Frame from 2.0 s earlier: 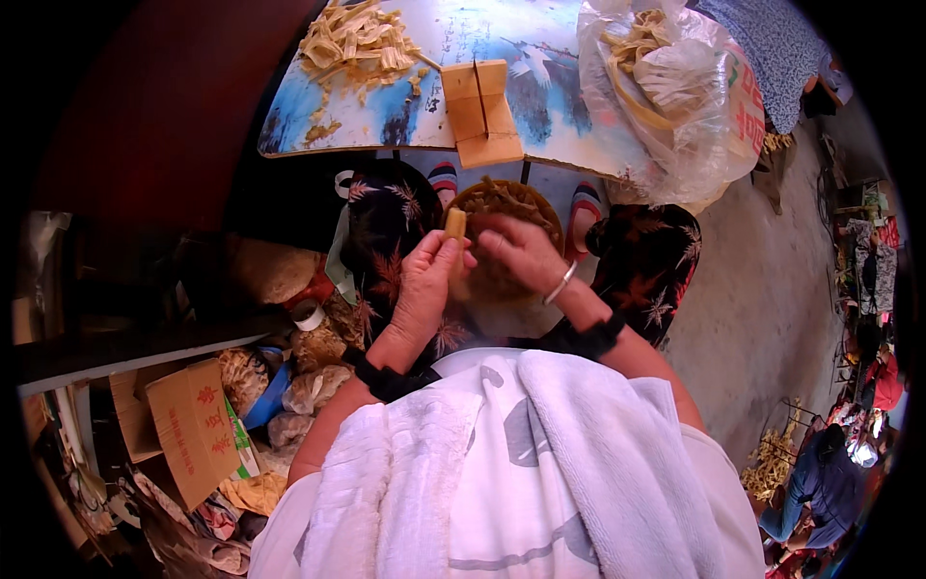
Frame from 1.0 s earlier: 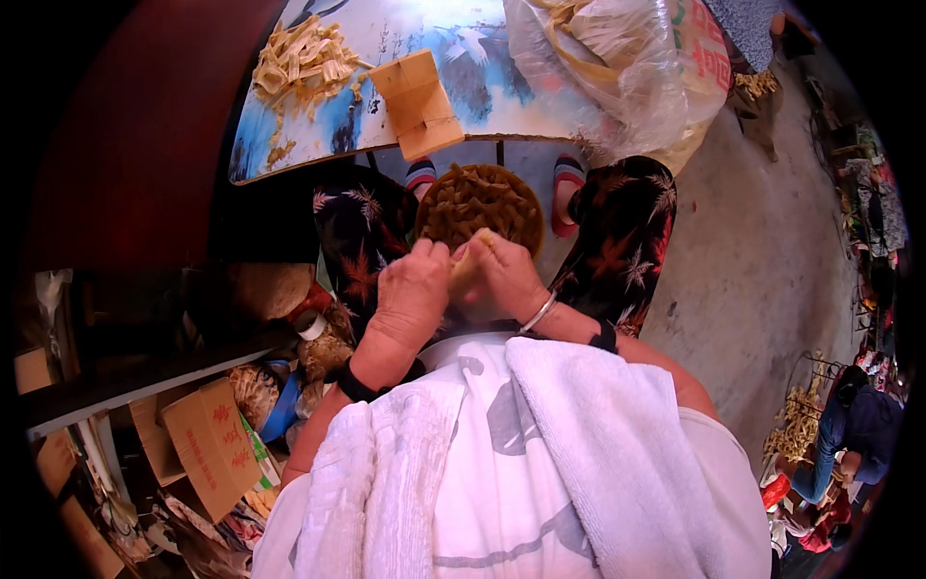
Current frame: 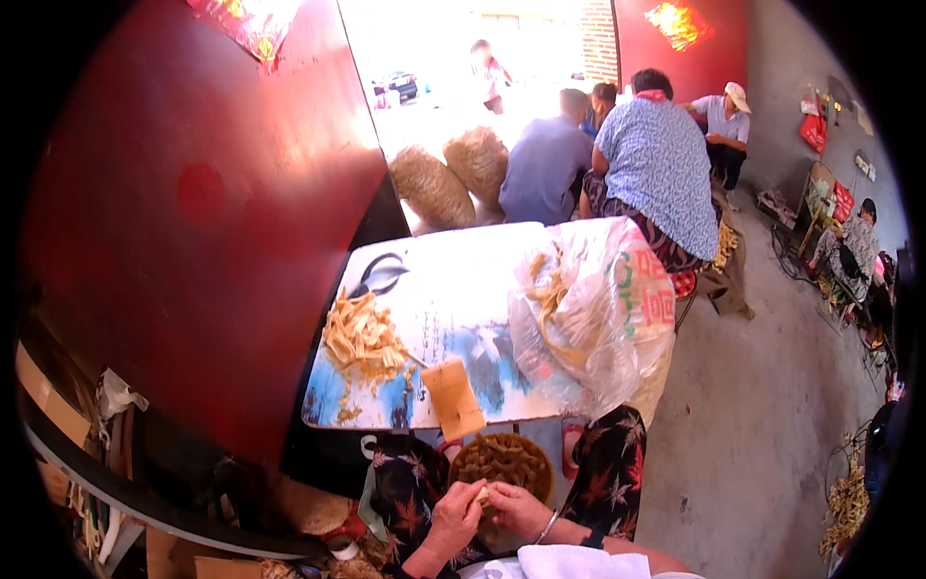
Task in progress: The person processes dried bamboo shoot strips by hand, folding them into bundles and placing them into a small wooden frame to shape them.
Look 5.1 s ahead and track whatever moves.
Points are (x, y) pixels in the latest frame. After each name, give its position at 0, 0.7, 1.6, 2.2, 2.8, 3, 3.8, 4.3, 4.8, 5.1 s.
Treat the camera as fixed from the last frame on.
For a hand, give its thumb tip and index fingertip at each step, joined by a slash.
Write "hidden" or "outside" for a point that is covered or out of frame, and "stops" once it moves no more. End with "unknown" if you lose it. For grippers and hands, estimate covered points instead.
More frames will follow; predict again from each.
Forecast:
long pale yellow strip: (480, 495) (473, 493) (479, 485) (491, 481) (483, 469) (470, 427) (449, 386) (411, 487) (415, 494) (454, 474)
left hand: (477, 501)/(484, 482) (465, 496)/(471, 498) (485, 498)/(492, 490) (480, 502)/(485, 508) (471, 478)/(479, 488) (459, 441)/(462, 445) (438, 389)/(435, 395) (394, 452)/(408, 451) (406, 479)/(410, 474) (455, 485)/(455, 479)
right hand: (488, 491)/(477, 492) (476, 499)/(479, 495) (479, 486)/(480, 484) (480, 496)/(483, 492) (486, 460)/(488, 467) (474, 417)/(474, 425) (467, 376)/(478, 378) (533, 440)/(533, 437) (498, 477)/(503, 468) (458, 490)/(453, 471)

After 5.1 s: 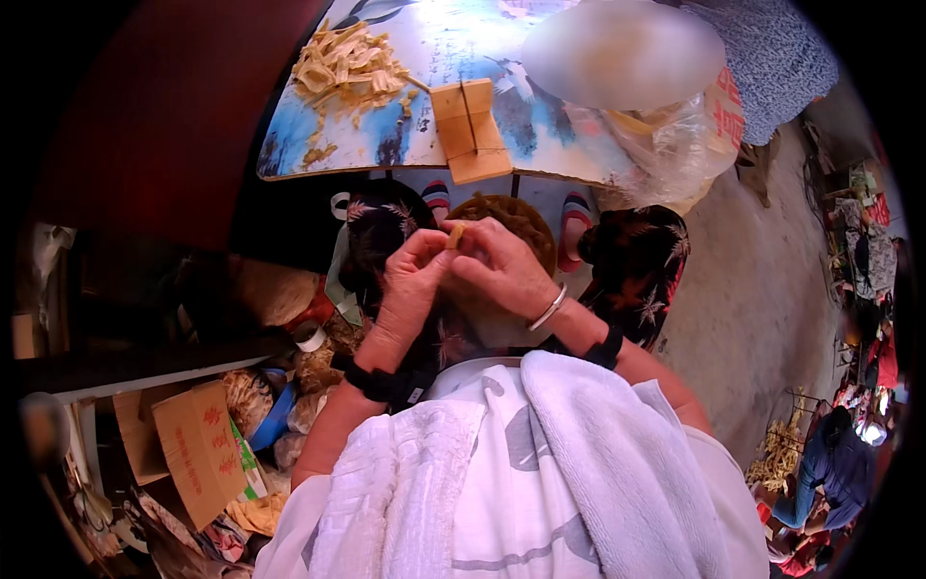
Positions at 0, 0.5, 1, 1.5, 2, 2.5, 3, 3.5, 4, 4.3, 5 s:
long pale yellow strip: (456, 236) (485, 277) (485, 283) (483, 304) (493, 293) (485, 272) (481, 277) (481, 266) (475, 260) (481, 255) (491, 269)
left hand: (455, 250)/(456, 243) (471, 253)/(488, 261) (473, 283)/(477, 274) (488, 300)/(489, 296) (488, 286)/(490, 275) (486, 274)/(482, 264) (472, 276)/(476, 267) (482, 274)/(481, 271) (467, 260)/(472, 244) (484, 272)/(482, 257) (478, 280)/(474, 271)
right hand: (458, 259)/(453, 232) (499, 270)/(500, 268) (505, 273)/(505, 265) (499, 300)/(491, 285) (490, 259)/(484, 268) (485, 275)/(486, 262) (492, 273)/(491, 260) (487, 273)/(492, 258) (494, 274)/(501, 258) (497, 262)/(499, 236) (498, 252)/(496, 257)

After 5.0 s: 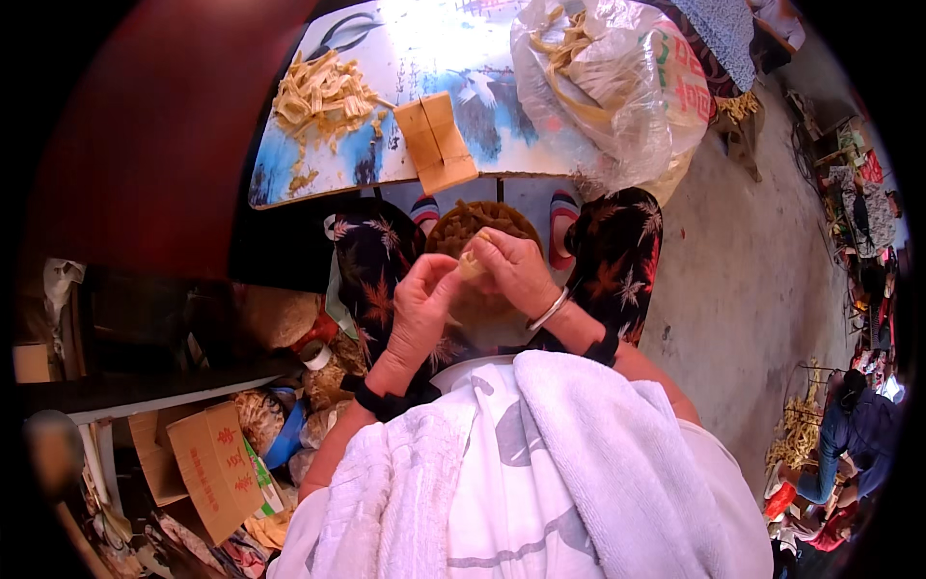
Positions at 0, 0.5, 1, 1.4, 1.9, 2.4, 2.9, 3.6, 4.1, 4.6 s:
long pale yellow strip: (469, 263) (467, 249) (474, 266) (473, 258) (432, 157) (414, 199) (438, 209) (405, 281) (409, 297) (407, 300)
knotted yellow strip piece: hidden hidden hidden hidden hidden (464, 123) (459, 255) (484, 257) hidden hidden
left hand: (458, 275)/(453, 268) (456, 281)/(465, 281) (465, 279)/(463, 271) (460, 280)/(459, 281) (422, 163)/(424, 172) (413, 138)/(415, 143) (453, 210)/(450, 213) (414, 247)/(425, 245) (394, 251)/(406, 251) (394, 250)/(407, 251)
right hand: (472, 247)/(472, 252) (460, 263)/(463, 261) (471, 240)/(473, 247) (470, 263)/(472, 262) (460, 133)/(459, 138) (458, 124)/(469, 124) (455, 231)/(455, 230) (478, 259)/(475, 276) (520, 236)/(518, 261) (546, 247)/(538, 258)

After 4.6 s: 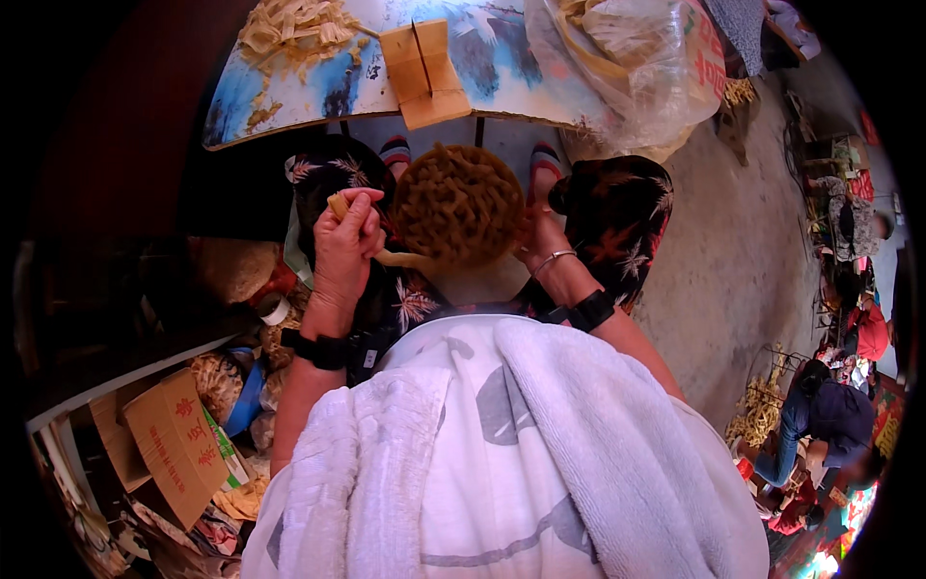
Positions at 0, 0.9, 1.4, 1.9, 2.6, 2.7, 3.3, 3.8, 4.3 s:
long pale yellow strip: (376, 252) (391, 234) (459, 197) (458, 232) (443, 216) (440, 220) (425, 208) (419, 191) (451, 196)
left hand: (364, 195)/(379, 196) (379, 198)/(401, 188) (407, 223)/(432, 242) (437, 239)/(440, 231) (434, 230)/(444, 204) (428, 227)/(444, 208) (403, 201)/(404, 198) (425, 207)/(429, 191) (437, 221)/(439, 223)
right hand: (529, 200)/(519, 211) (478, 220)/(471, 212) (458, 204)/(453, 203) (470, 221)/(462, 216) (448, 217)/(435, 212) (448, 219)/(430, 224) (454, 217)/(456, 213) (457, 203)/(459, 197) (439, 223)/(439, 207)

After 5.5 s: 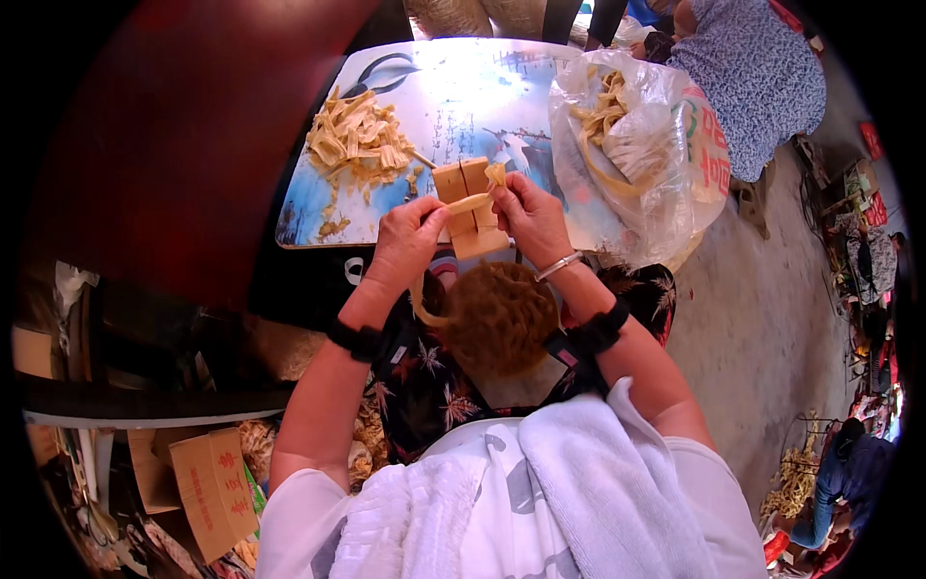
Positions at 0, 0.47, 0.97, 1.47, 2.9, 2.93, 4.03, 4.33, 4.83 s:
long pale yellow strip: (460, 207) (429, 274) (436, 283) (452, 315) hidden hidden hidden (466, 327) (478, 310)
left hand: (445, 210)/(444, 213) (435, 194)/(436, 199) (432, 279)/(433, 268) (453, 315)/(454, 305) (475, 327)/(482, 304) (485, 329)/(492, 306) (474, 327)/(474, 328) (451, 311)/(450, 313) (487, 323)/(487, 306)
right hand: (495, 188)/(493, 196) (491, 188)/(496, 186) (524, 338)/(529, 332) (518, 338)/(518, 332) (471, 297)/(461, 305) (478, 299)/(471, 305) (483, 322)/(485, 312) (483, 330)/(481, 332) (502, 335)/(504, 330)

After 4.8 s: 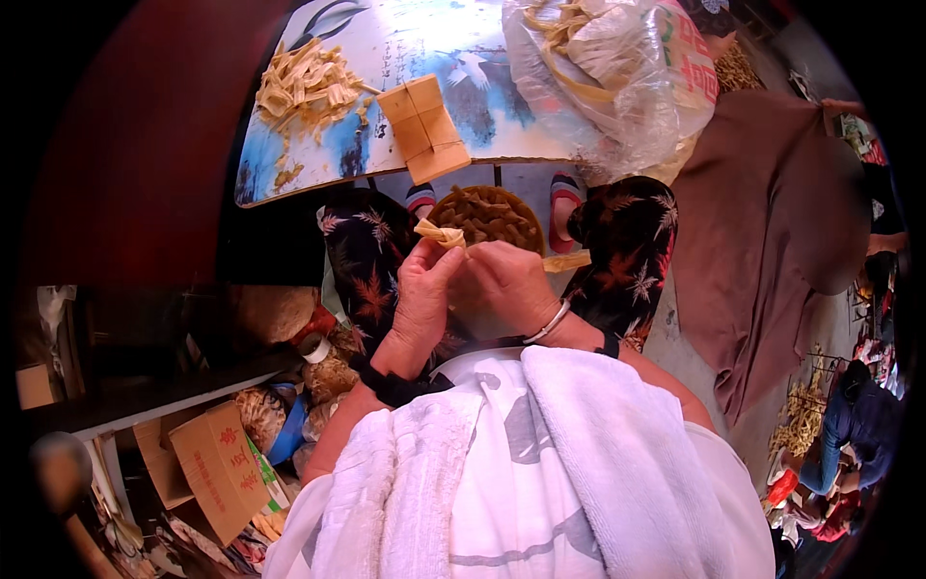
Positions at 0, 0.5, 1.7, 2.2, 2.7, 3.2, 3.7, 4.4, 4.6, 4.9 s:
long pale yellow strip: (446, 237) (482, 248) (420, 114) (398, 224) (430, 319) (430, 296) (452, 240) (487, 251) stops
knotted yellow strip piece: hidden hidden hidden (470, 126) (495, 271) hidden hidden hidden hidden hidden
left hand: (458, 250)/(457, 232) (474, 268)/(479, 275) (402, 120)/(399, 126) (401, 150)/(402, 153) (436, 264)/(441, 266) (418, 257)/(433, 254) (451, 246)/(461, 248) (476, 269)/(474, 260) (475, 267)/(478, 250) (472, 254)/(477, 247)
right hand: (474, 262)/(477, 257) (479, 229)/(481, 226) (449, 94)/(452, 98) (468, 131)/(460, 136) (492, 274)/(493, 274) (517, 258)/(526, 258) (495, 236)/(493, 224) (488, 290)/(485, 280) (487, 270)/(486, 262) (491, 237)/(483, 243)

